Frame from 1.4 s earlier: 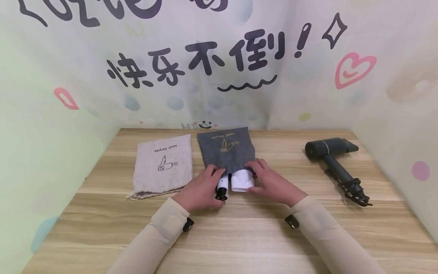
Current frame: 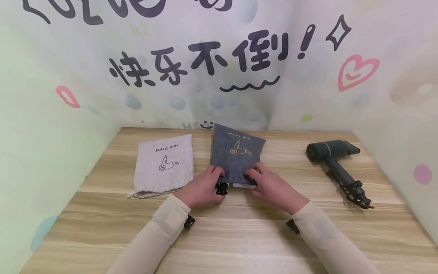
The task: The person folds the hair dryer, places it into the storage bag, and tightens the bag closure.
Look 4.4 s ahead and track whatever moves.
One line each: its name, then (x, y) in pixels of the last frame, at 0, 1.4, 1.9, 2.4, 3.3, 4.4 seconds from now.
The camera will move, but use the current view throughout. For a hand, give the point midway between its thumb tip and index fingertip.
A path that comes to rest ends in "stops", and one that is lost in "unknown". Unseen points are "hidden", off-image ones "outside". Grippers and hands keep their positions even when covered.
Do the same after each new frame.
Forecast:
left hand: (223, 186) (222, 184) (222, 185) (222, 184) (226, 179) (227, 171)

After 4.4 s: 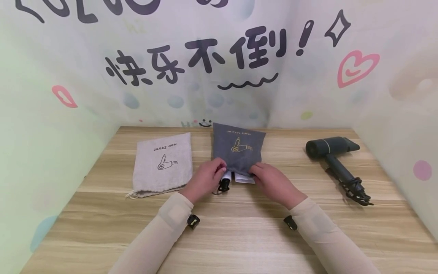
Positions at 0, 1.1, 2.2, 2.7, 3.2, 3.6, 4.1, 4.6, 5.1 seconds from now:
left hand: (226, 170) (217, 180) (207, 186) (208, 186) (197, 179) (199, 178) (200, 182) (180, 179) (171, 177)
right hand: (252, 177) (249, 177) (259, 186) (261, 189) (268, 180) (267, 178) (272, 178) (283, 176) (294, 177)

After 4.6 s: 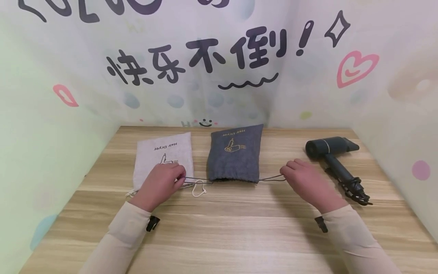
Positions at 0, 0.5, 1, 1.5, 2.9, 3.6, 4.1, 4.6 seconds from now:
left hand: (181, 178) (172, 176) (163, 177) (158, 176) (164, 182) (156, 181) (155, 186) (159, 183)
right hand: (283, 175) (293, 176) (300, 179) (310, 175) (322, 178) (338, 167) (332, 169) (337, 174)

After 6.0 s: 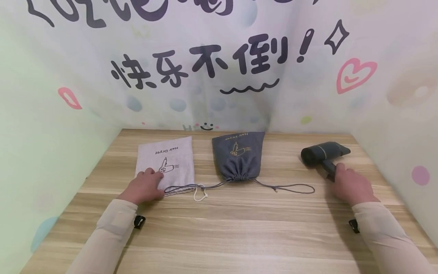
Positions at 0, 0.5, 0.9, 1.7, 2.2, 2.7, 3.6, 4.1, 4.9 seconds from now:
dark green folding hair dryer: (327, 162) (323, 158) (314, 157) (305, 161) (301, 161) (299, 161) (289, 165) (283, 165) (268, 166)
left hand: (162, 185) (162, 184) (162, 184) (162, 184) (162, 183) (162, 184) (162, 184) (162, 184) (202, 168)
right hand: (336, 178) (333, 176) (326, 176) (324, 174) (322, 169) (321, 167) (312, 168) (308, 168) (292, 169)

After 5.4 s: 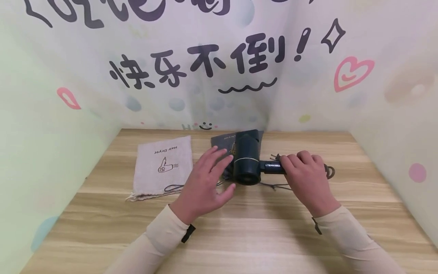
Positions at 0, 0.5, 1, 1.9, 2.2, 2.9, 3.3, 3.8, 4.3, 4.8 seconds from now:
dark green folding hair dryer: (260, 163) (250, 162) (243, 163) (237, 158) (237, 157) (238, 156) (238, 158) (236, 161) (235, 166) (238, 170)
left hand: (233, 171) (247, 168) (240, 166) (233, 160) (233, 159) (234, 159) (232, 161) (231, 166) (230, 172) (230, 178)
right hand: (284, 165) (274, 164) (263, 166) (264, 154) (265, 155) (264, 157) (263, 160) (259, 165) (257, 167) (256, 173)

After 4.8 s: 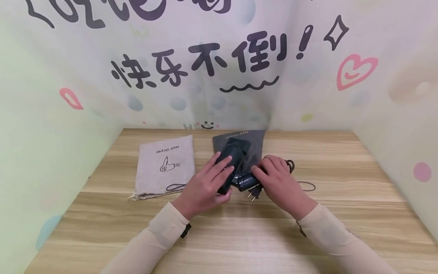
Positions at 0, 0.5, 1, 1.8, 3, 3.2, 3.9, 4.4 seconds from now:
dark green folding hair dryer: (240, 170) (239, 173) (240, 178) (241, 180) (242, 181) (242, 180) (241, 182) (238, 181)
left hand: (231, 178) (228, 183) (231, 191) (229, 194) (232, 193) (232, 192) (229, 192) (224, 189)
right hand: (258, 172) (255, 175) (254, 179) (253, 186) (254, 187) (254, 187) (254, 189) (250, 190)

